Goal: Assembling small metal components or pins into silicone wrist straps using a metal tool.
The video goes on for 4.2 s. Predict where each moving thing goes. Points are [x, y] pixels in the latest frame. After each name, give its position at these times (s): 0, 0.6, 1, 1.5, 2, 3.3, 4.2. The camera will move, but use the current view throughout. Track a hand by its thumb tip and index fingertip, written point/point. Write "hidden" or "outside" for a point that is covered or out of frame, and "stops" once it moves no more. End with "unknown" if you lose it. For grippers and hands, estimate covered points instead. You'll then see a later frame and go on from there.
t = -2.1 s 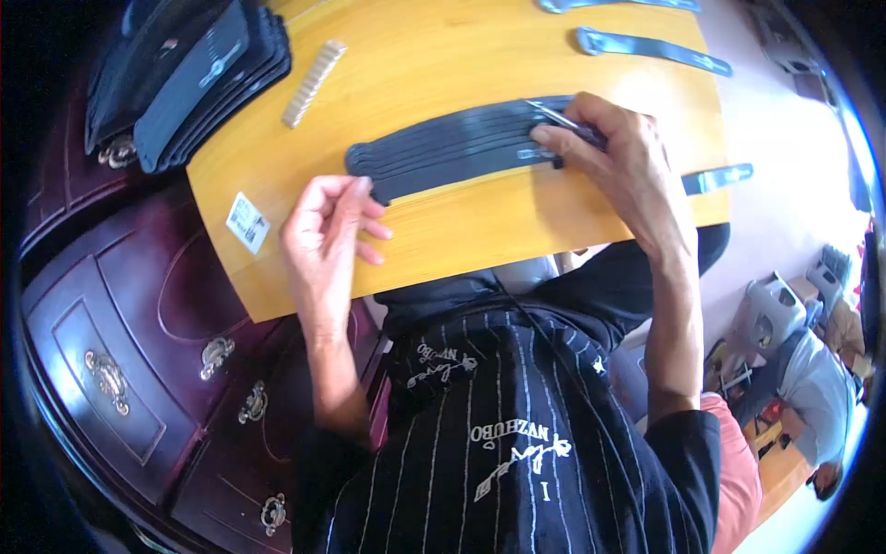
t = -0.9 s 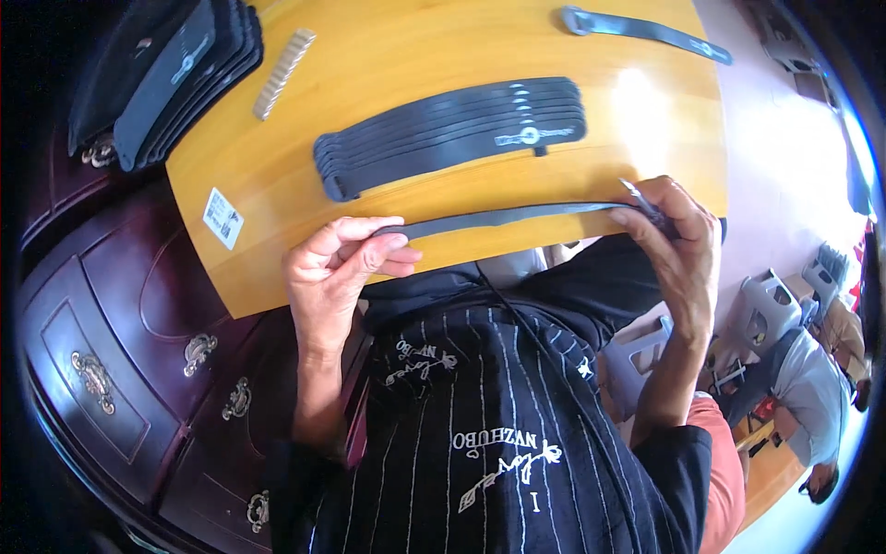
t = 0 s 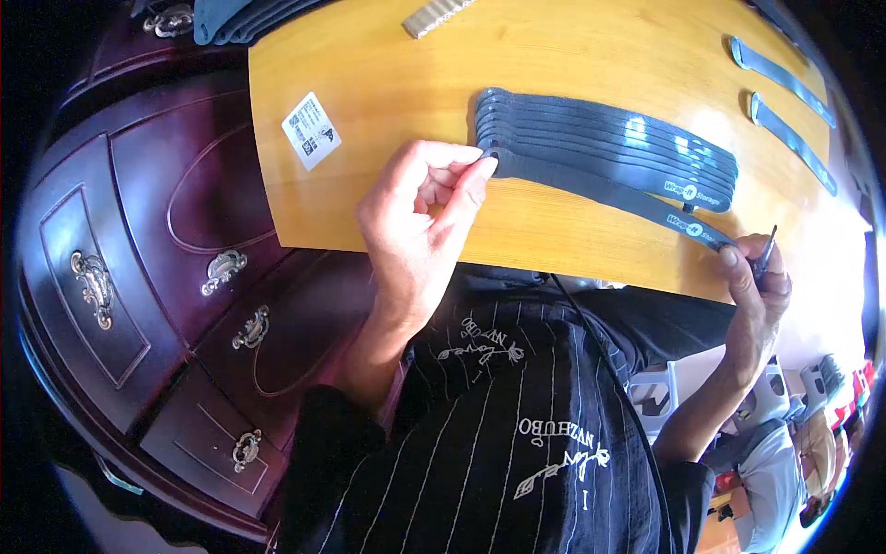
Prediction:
small metal screwdriver-like tool: [766, 255] [764, 247] [746, 233] [741, 222] [746, 216] [760, 171] [714, 286]
dark gray strap with logo: [793, 138] [793, 138] [793, 138] [793, 138] [793, 138] [793, 138] [605, 249]
left hand: [483, 169]/[473, 158] [488, 164]/[475, 156] [470, 163]/[458, 155] [469, 164]/[455, 158] [479, 163]/[459, 154] [507, 149]/[516, 153] [529, 242]/[537, 216]
right hand: [723, 251]/[732, 255] [723, 239]/[730, 241] [714, 222]/[721, 237] [712, 213]/[715, 227] [714, 210]/[732, 217] [736, 170]/[722, 166] [687, 288]/[699, 285]

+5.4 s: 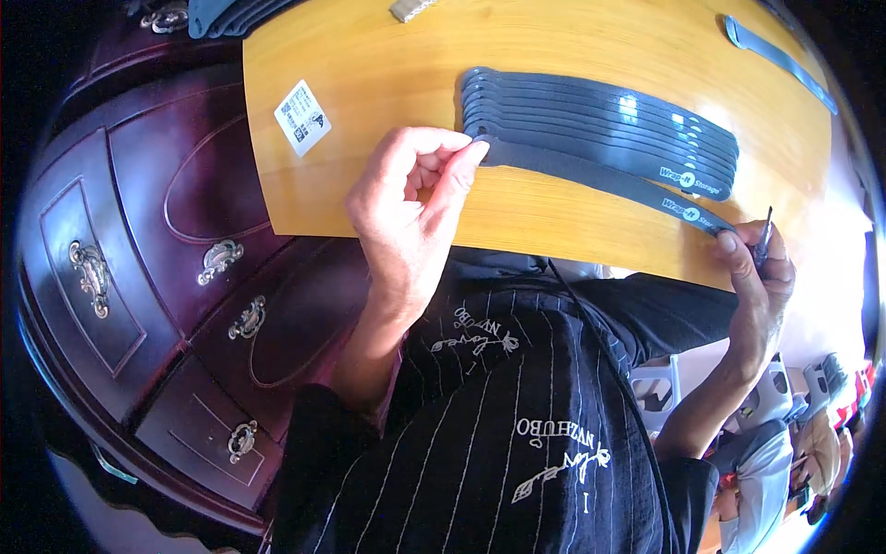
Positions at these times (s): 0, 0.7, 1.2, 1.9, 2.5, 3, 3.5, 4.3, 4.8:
small metal screwdriver-like tool: [764, 240] [753, 240] [748, 228] [752, 207] [771, 221] [641, 164] [803, 95] [710, 287] [742, 262]
dark gray strap with logo: [782, 58] [782, 58] [782, 58] [782, 58] [782, 58] [782, 58] [788, 90] [592, 249] [606, 210]
left hand: [477, 151]/[460, 145] [467, 157]/[452, 150] [460, 154]/[445, 148] [466, 148]/[445, 143] [450, 140]/[447, 142] [537, 149]/[548, 161] [498, 121]/[536, 139] [492, 229]/[500, 205] [472, 183]/[481, 160]
right hand: [727, 233]/[728, 234] [714, 221]/[719, 228] [714, 213]/[719, 224] [718, 195]/[731, 210] [724, 198]/[730, 213] [630, 167]/[638, 188] [800, 96]/[805, 88] [679, 287]/[691, 285] [708, 261]/[714, 264]

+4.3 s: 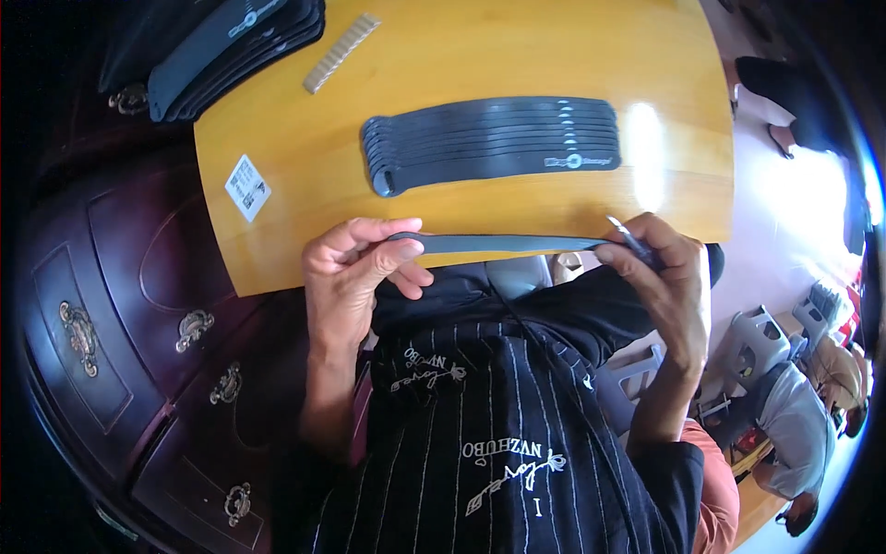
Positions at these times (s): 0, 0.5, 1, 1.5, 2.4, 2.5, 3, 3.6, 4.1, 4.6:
small metal screwdriver-like tool: [633, 242] [658, 209] [666, 186] [669, 184] [644, 182] [641, 181] [641, 155] [659, 162] [509, 129] [682, 117]
dark gray strap with logo: [505, 242] [509, 205] [503, 186] [507, 182] [505, 177] [503, 177] [498, 175] [500, 164] [509, 162] [509, 162]
left hand: [411, 246]/[414, 225] [389, 213]/[392, 192] [390, 197]/[379, 190] [392, 192]/[384, 189] [378, 198]/[367, 196] [377, 198]/[367, 198] [378, 192]/[367, 194] [381, 179]/[376, 193] [422, 148]/[443, 166] [462, 165]/[469, 95]
right hand: [601, 252]/[615, 249] [624, 221]/[634, 222] [627, 195]/[638, 201] [634, 187]/[637, 196] [608, 178]/[628, 192] [609, 176]/[628, 189] [605, 166]/[630, 164] [621, 160]/[639, 176] [494, 133]/[498, 163] [656, 107]/[633, 133]

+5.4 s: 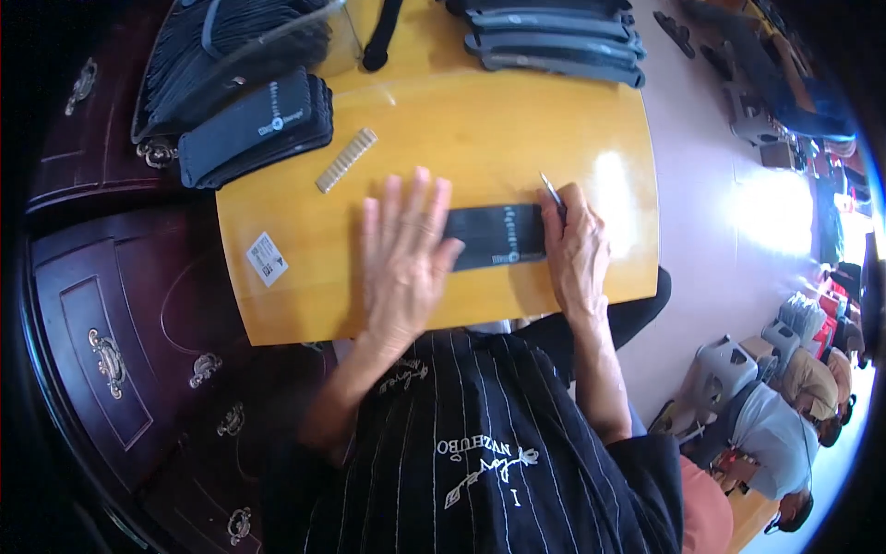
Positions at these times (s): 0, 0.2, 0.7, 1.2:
small metal screwdriver-like tool: [554, 197] [495, 217] [586, 211] [545, 219]
left hand: [457, 239]/[441, 180] [417, 235]/[395, 184] [414, 245]/[387, 191] [531, 262]/[509, 190]
right hand: [546, 202]/[561, 208] [498, 225]/[512, 220] [571, 213]/[576, 226] [530, 225]/[548, 226]

